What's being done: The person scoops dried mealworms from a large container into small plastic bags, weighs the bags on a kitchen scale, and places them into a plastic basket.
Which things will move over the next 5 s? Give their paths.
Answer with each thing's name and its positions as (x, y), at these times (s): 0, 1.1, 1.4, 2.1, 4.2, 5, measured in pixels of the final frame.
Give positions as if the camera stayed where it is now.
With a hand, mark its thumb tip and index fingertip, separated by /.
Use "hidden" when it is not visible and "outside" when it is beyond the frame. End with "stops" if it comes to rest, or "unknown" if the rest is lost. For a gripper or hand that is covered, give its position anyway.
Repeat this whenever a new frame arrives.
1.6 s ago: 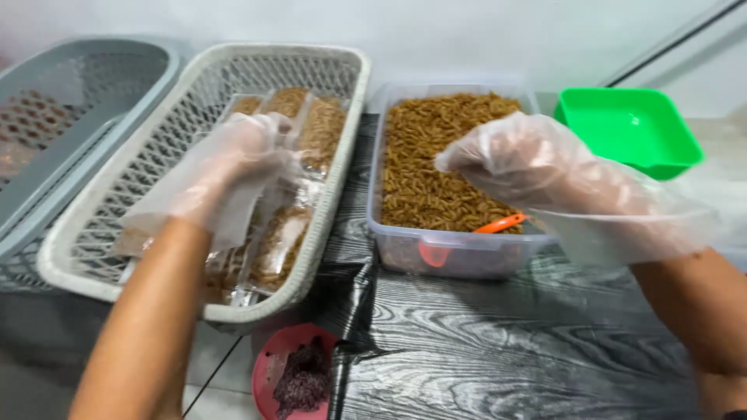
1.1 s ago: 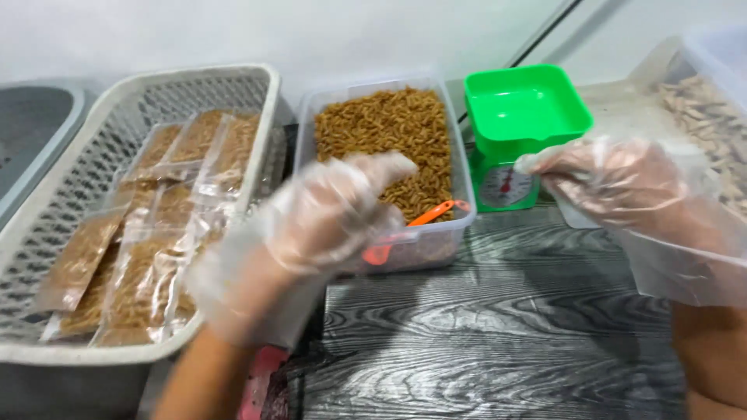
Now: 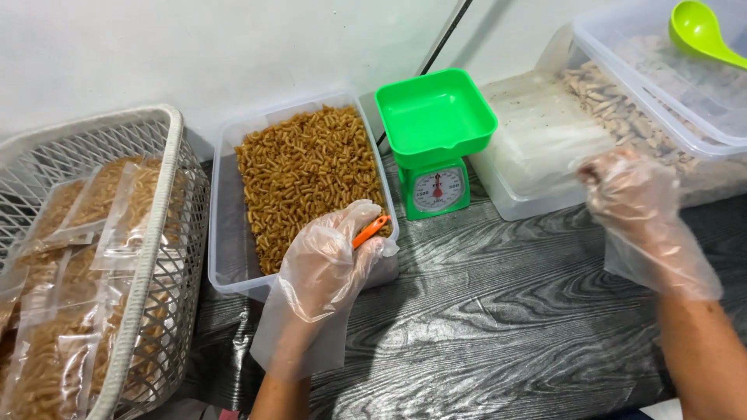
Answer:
orange plastic scoop: (365, 234) (365, 234) (365, 234) (365, 234) (363, 240) (300, 171)
small clear zip bag: (566, 163) (370, 320) (361, 322) (198, 231) (256, 228) (264, 229)
left hand: (377, 237)/(377, 208) (384, 391)/(376, 249) (389, 391)/(381, 262) (246, 254)/(200, 178) (217, 219)/(230, 183) (199, 225)/(250, 190)
right hand: (584, 159)/(589, 161) (388, 274)/(386, 271) (394, 342)/(374, 304) (328, 220)/(316, 219) (373, 195)/(380, 195) (328, 160)/(343, 174)

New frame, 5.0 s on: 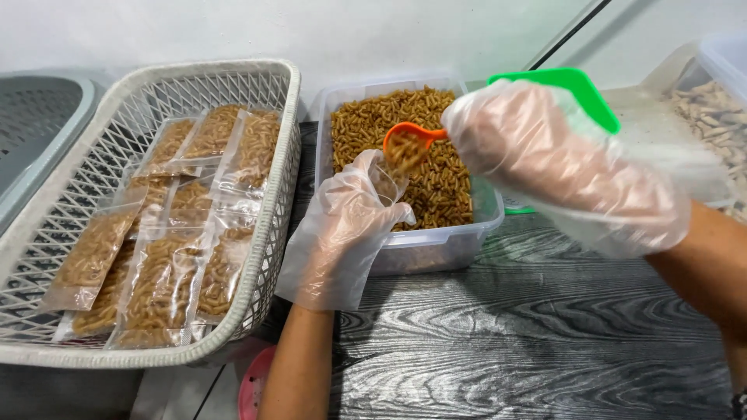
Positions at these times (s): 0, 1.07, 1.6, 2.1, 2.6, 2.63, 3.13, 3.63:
orange plastic scoop: (418, 138) (408, 224) (453, 209) (431, 121) (397, 109) (400, 106) (411, 226) (459, 209)
small clear zip bag: (386, 184) (384, 178) (384, 179) (385, 175) stops
left hand: (329, 169)/(382, 144) (415, 204)/(386, 158) (384, 191)/(378, 153) (382, 183)/(377, 138) (409, 184)/(383, 147) (409, 183)/(380, 144) (405, 185)/(377, 143) (350, 156)/(345, 156)
right hand: (481, 123)/(492, 140) (418, 216)/(417, 212) (485, 181)/(479, 178) (535, 79)/(538, 95) (441, 99)/(481, 106) (443, 99)/(480, 119) (450, 166)/(458, 178) (485, 156)/(501, 172)

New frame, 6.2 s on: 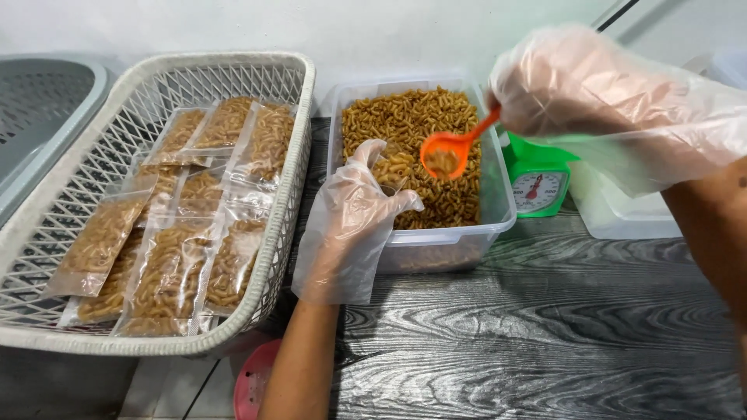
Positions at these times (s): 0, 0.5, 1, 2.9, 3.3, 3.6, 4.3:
orange plastic scoop: (458, 146) (395, 123) (432, 195) (450, 235) (450, 235) (450, 235) (424, 241)
small clear zip bag: (392, 173) (391, 171) (390, 166) (423, 156) (411, 173) (402, 167) (373, 169)
left hand: (421, 196)/(386, 149) (415, 187)/(375, 162) (417, 188)/(380, 169) (397, 191)/(396, 163) (442, 181)/(419, 145) (423, 154)/(422, 141) (359, 176)/(359, 136)
right hand: (513, 94)/(507, 125) (467, 124)/(463, 149) (473, 154)/(480, 156) (457, 84)/(462, 87) (436, 116)/(424, 118) (418, 125)/(409, 128) (422, 196)/(417, 195)

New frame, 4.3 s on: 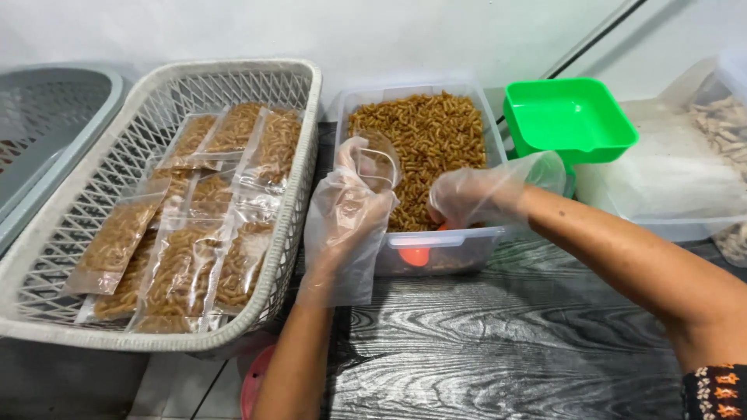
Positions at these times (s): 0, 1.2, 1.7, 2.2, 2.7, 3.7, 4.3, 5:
orange plastic scoop: (426, 244) (460, 226) (436, 117) (419, 111) (438, 240) stops
small clear zip bag: (375, 173) (391, 179) (391, 178) (385, 177) (376, 173) (481, 165) (614, 87) (602, 130)
left hand: (361, 180)/(361, 141) (424, 206)/(379, 145) (420, 197)/(382, 143) (422, 196)/(379, 146) (420, 179)/(373, 143) (490, 143)/(478, 121) (574, 68)/(577, 73) (565, 162)/(571, 129)
right hand: (424, 199)/(420, 198) (482, 199)/(486, 197) (513, 88)/(523, 120) (449, 136)/(468, 161) (417, 225)/(427, 204) (518, 140)/(498, 121) (678, 56)/(657, 61) (634, 160)/(629, 135)

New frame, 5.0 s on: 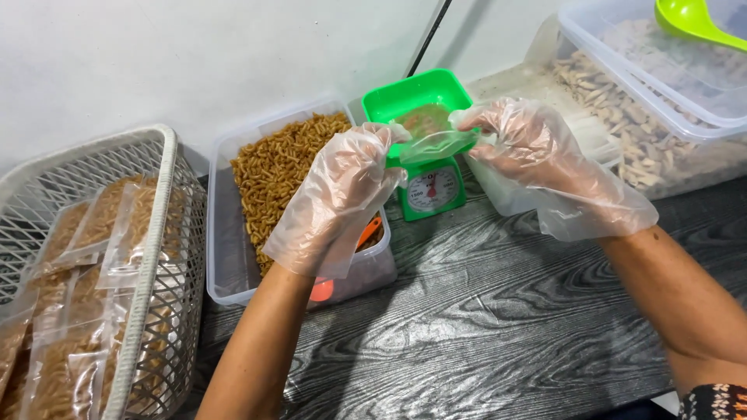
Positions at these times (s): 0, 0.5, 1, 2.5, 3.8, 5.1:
small clear zip bag: (428, 129) (425, 118) (425, 94) (419, 362) (424, 347) (416, 342)
left hand: (400, 170)/(398, 137) (410, 164)/(413, 135) (370, 58)/(378, 69) (400, 315)/(399, 318) (413, 359)/(431, 320) (397, 325)/(412, 325)
right hand: (469, 149)/(460, 125) (451, 147)/(441, 145) (460, 6)/(454, 26) (419, 312)/(425, 321) (416, 301)/(419, 304) (413, 307)/(429, 325)

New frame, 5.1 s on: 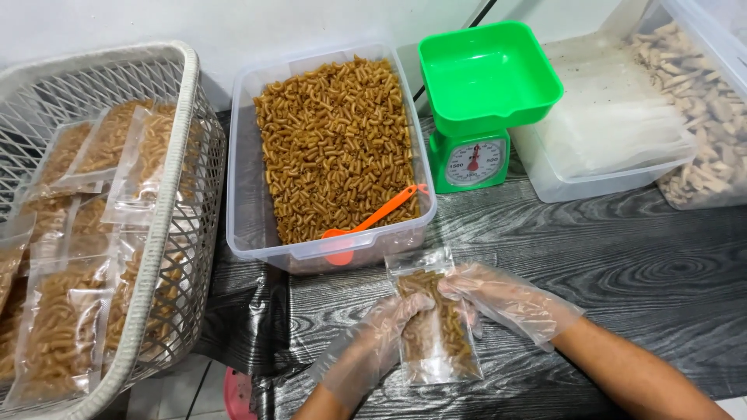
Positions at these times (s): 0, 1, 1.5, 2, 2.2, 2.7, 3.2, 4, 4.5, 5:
small clear zip bag: (433, 318) (433, 328) (441, 333) (285, 353) (45, 319) (109, 287) (94, 290) stops
small clear zip bag: hidden hidden hidden hidden hidden hidden hidden (617, 136) (605, 138) (595, 131)
left hand: (417, 300)/(430, 301) (436, 340)/(444, 299) (434, 344)/(447, 299) (257, 412)/(251, 300) outside (47, 303)/(54, 263) (83, 289)/(34, 238) (378, 193)/(372, 163) (376, 198)/(370, 163) (378, 198)/(378, 166)
right hand: (438, 284)/(451, 304) (439, 278)/(450, 290) (457, 323)/(431, 295) (277, 355)/(261, 306) (47, 284)/(73, 215) (129, 237)/(108, 158) (379, 225)/(350, 189) (592, 176)/(589, 167) (587, 174)/(586, 158) (620, 134)/(627, 144)

